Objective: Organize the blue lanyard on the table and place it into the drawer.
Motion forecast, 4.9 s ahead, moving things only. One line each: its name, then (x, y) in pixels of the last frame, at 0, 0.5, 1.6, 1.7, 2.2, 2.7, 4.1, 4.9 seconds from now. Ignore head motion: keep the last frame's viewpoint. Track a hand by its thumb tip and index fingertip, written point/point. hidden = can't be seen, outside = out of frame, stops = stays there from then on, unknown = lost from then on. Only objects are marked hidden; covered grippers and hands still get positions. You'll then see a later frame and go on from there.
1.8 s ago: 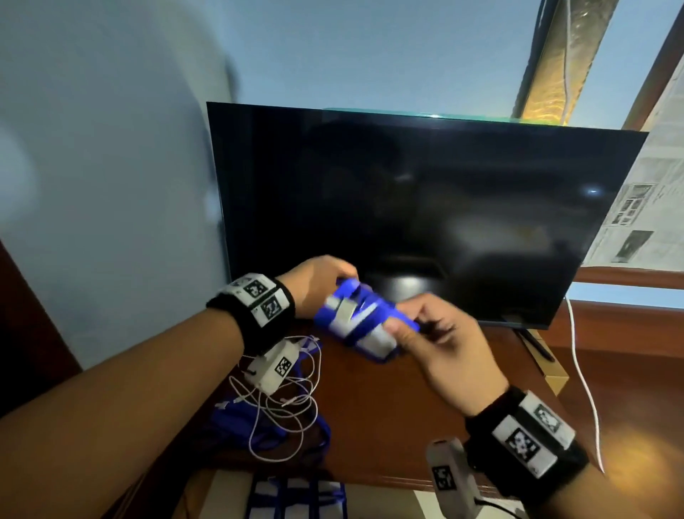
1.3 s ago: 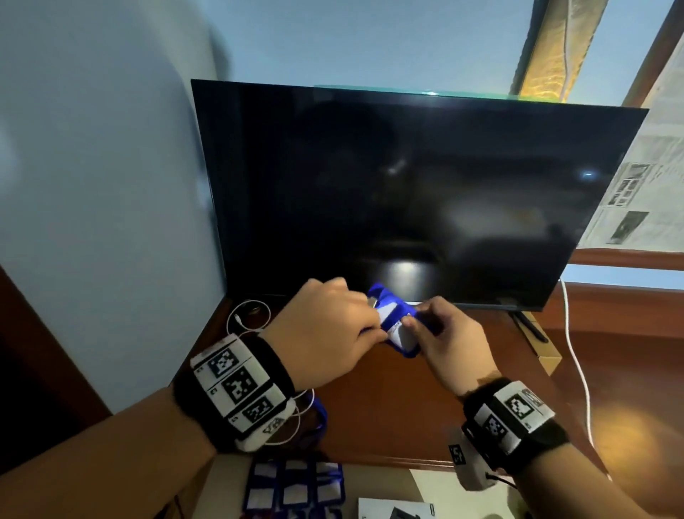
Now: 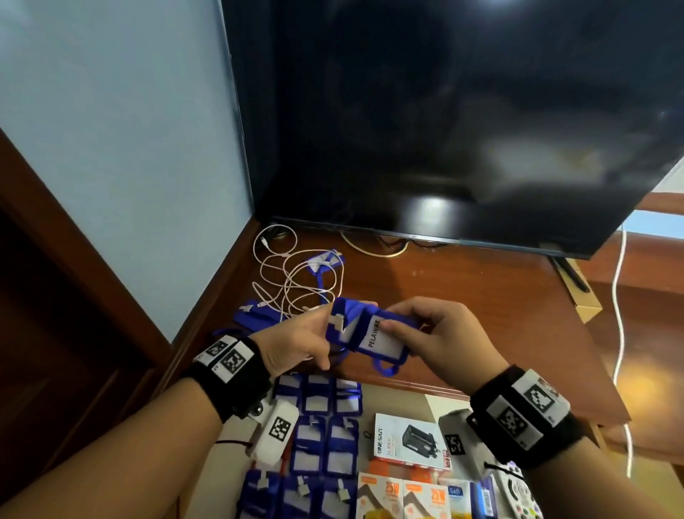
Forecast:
blue lanyard with badge holder: (370, 332) (423, 259) (358, 314) (354, 326) (311, 424) (310, 441) stops
blue lanyard with badge holder: (325, 263) (325, 263) (325, 263) (325, 263) (325, 263) (325, 263) (327, 275) (438, 334)
left hand: (329, 367)/(372, 313) (390, 341)/(400, 364) (336, 320)/(355, 308) (325, 330)/(346, 320) (311, 424)/(299, 429) (307, 443)/(291, 446) (326, 350)/(327, 321) (466, 296)/(466, 312)
right hand: (386, 325)/(383, 321) (440, 256)/(446, 267) (381, 324)/(382, 329) (372, 336)/(375, 346) (341, 440)/(354, 454) (365, 420)/(367, 427) (395, 262)/(400, 267) (538, 71)/(536, 79)

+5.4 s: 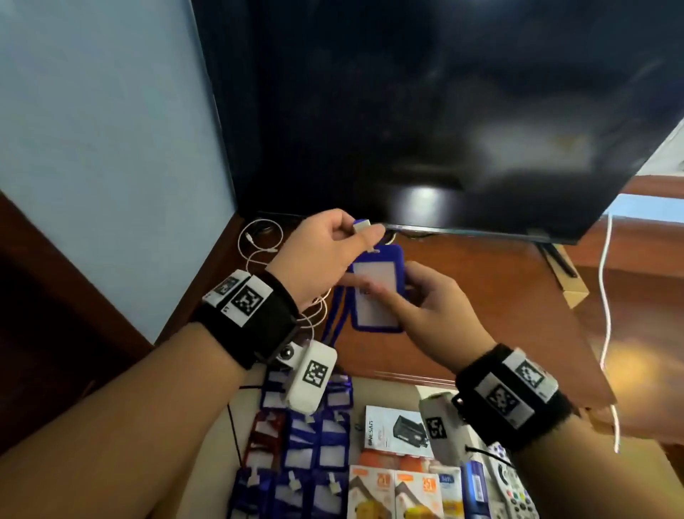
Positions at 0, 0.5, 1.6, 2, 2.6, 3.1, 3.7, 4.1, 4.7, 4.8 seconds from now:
blue lanyard with badge holder: (377, 289) (351, 318) (388, 296) (461, 270) (339, 318) (487, 172) (368, 285) (381, 266) (304, 320) (305, 318)
left hand: (378, 228)/(370, 236) (296, 256)/(273, 240) (335, 263)/(317, 280) (281, 289)/(261, 308) (384, 149)/(364, 176) (383, 299)/(365, 329) (342, 224)/(325, 238) (369, 308)/(369, 313) (304, 325)/(313, 312) (295, 320)/(306, 311)
right hand: (372, 287)/(376, 286) (361, 307)/(357, 300) (403, 296)/(408, 289) (476, 267)/(482, 263) (362, 318)/(360, 307) (502, 190)/(508, 176) (401, 300)/(395, 285) (402, 273)/(399, 262) (333, 333)/(327, 316) (328, 335)/(323, 323)

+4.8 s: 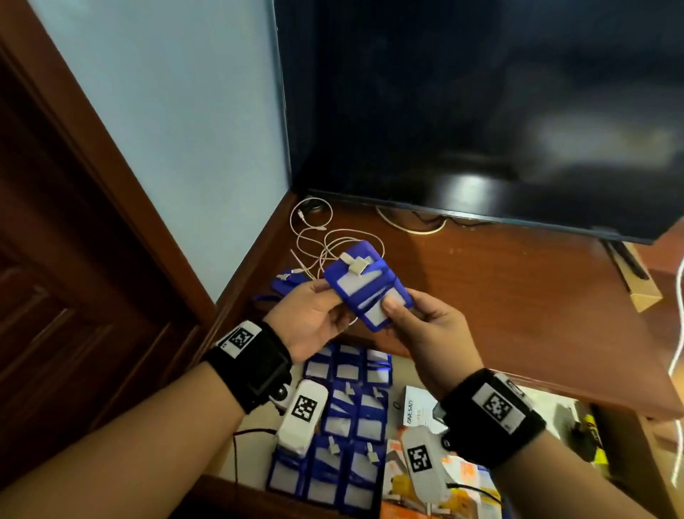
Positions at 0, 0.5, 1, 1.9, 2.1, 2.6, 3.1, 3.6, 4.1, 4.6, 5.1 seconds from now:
blue lanyard with badge holder: (369, 285) (337, 358) (307, 397) stops
blue lanyard with badge holder: (289, 284) (289, 284) (289, 284) (264, 288) (265, 294) (256, 284) (270, 228) (382, 195) (389, 197) (502, 160) (451, 196)
left hand: (357, 287)/(364, 281) (324, 365)/(330, 360) (307, 396)/(298, 398) (262, 344)/(264, 344) (257, 322)/(260, 319) (256, 321)/(254, 273) (321, 237)/(319, 242) (359, 158)/(373, 164) (371, 132)/(383, 155) (354, 131)/(355, 141) (427, 156)/(420, 134)
right hand: (388, 304)/(382, 293) (348, 378)/(363, 405) (363, 357)/(362, 364) (293, 317)/(290, 311) (311, 328)/(310, 321) (281, 271)/(277, 270) (328, 42)/(320, 44) (410, 203)/(385, 259) (391, 255)/(382, 253) (508, 183)/(515, 182) (477, 203)/(476, 200)

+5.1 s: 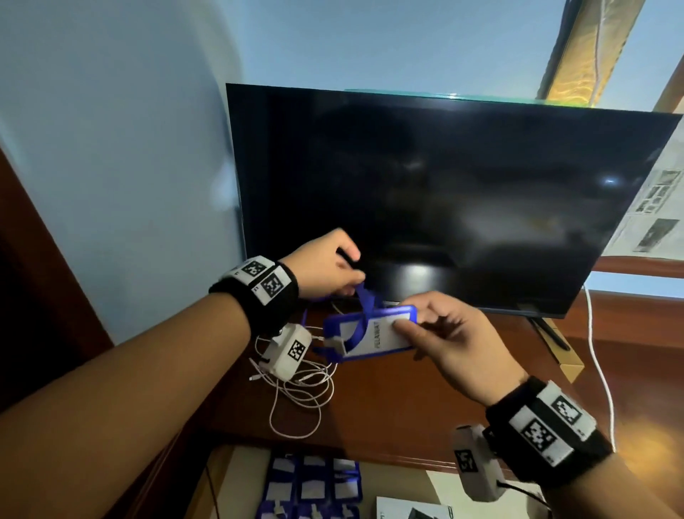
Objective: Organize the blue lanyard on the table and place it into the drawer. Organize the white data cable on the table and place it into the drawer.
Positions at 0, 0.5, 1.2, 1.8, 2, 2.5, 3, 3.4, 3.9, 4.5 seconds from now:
blue lanyard with badge holder: (371, 333) (429, 253) (377, 333) (354, 417) (363, 389) (355, 387) (345, 501) outside outside (329, 515)
left hand: (361, 278)/(354, 260) (418, 365)/(442, 334) (356, 286)/(347, 301) (377, 375)/(375, 377) (356, 362)/(369, 367) (336, 389)/(353, 383) outside outside (337, 517)/outside (267, 427)/(262, 435)
right hand: (400, 322)/(399, 320) (457, 257)/(459, 257) (408, 337)/(414, 334) (380, 408)/(386, 407) (395, 387)/(403, 383) (371, 407)/(383, 413) outside outside/(401, 516) (368, 445)/(364, 441) (335, 406)/(326, 397)

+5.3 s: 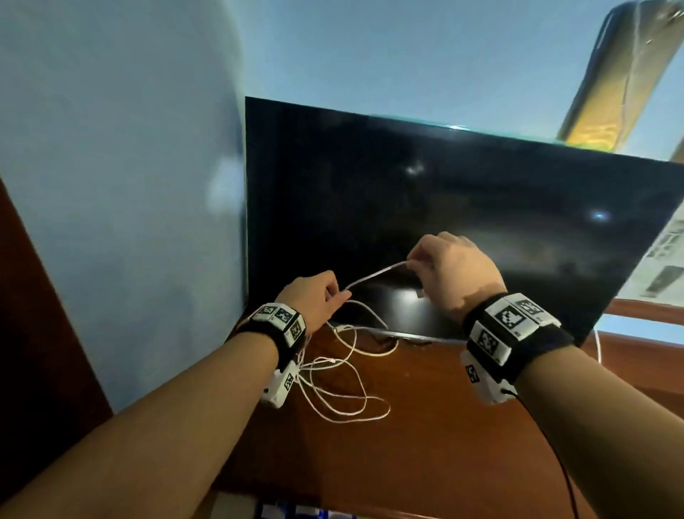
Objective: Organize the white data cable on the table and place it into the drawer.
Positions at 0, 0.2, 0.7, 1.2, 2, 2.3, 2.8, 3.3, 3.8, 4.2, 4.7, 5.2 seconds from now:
white data cable: (374, 275) (399, 268) (428, 258) (427, 251) (447, 336) (434, 287) (422, 293) (424, 267) (428, 192) (355, 487) (397, 381) (393, 364)
second white cable: (333, 387) (338, 389) (348, 398) (352, 393) (406, 455) stops
left hand: (349, 291)/(337, 296) (358, 288)/(337, 300) (359, 281)/(344, 281) (298, 232)/(287, 255) (455, 332)/(427, 289) (387, 324)/(390, 351) (450, 288)/(415, 280) (306, 267)/(302, 300) (407, 147)/(379, 172) (304, 357)/(328, 330) (391, 389)/(399, 420) (380, 332)/(386, 342)
right hand: (411, 259)/(413, 260) (451, 252)/(453, 254) (547, 237)/(552, 244) (606, 253)/(610, 260) (513, 216)/(520, 220) (654, 170)/(653, 178) (602, 209)/(607, 219) outside (512, 332)/(501, 344) (475, 362)/(468, 382) (431, 391)/(418, 402) (403, 437)/(396, 447)

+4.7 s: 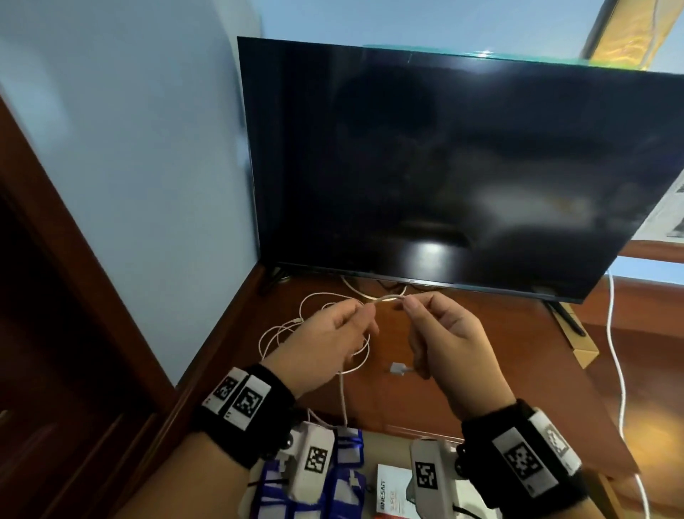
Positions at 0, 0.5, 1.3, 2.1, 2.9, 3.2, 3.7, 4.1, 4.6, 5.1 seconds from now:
white data cable: (383, 301) (381, 288) (425, 321) (436, 262) (436, 238) (449, 234) (418, 217) (456, 225) (464, 183) (427, 261)
left hand: (370, 301)/(380, 329) (364, 253)/(371, 264) (409, 348)/(409, 359) (389, 305)/(370, 343) (379, 245)/(360, 285) (410, 260)/(388, 314) (389, 168)/(369, 220) (413, 231)/(376, 285) (394, 213)/(362, 261) (423, 175)/(367, 237)
right hand: (408, 302)/(396, 313) (381, 341)/(375, 351) (448, 265)/(424, 265) (475, 226)/(452, 236) (472, 205)/(447, 240) (480, 181)/(453, 204) (453, 173)/(423, 215) (476, 163)/(469, 187) (523, 135)/(495, 175) (420, 244)/(413, 287)

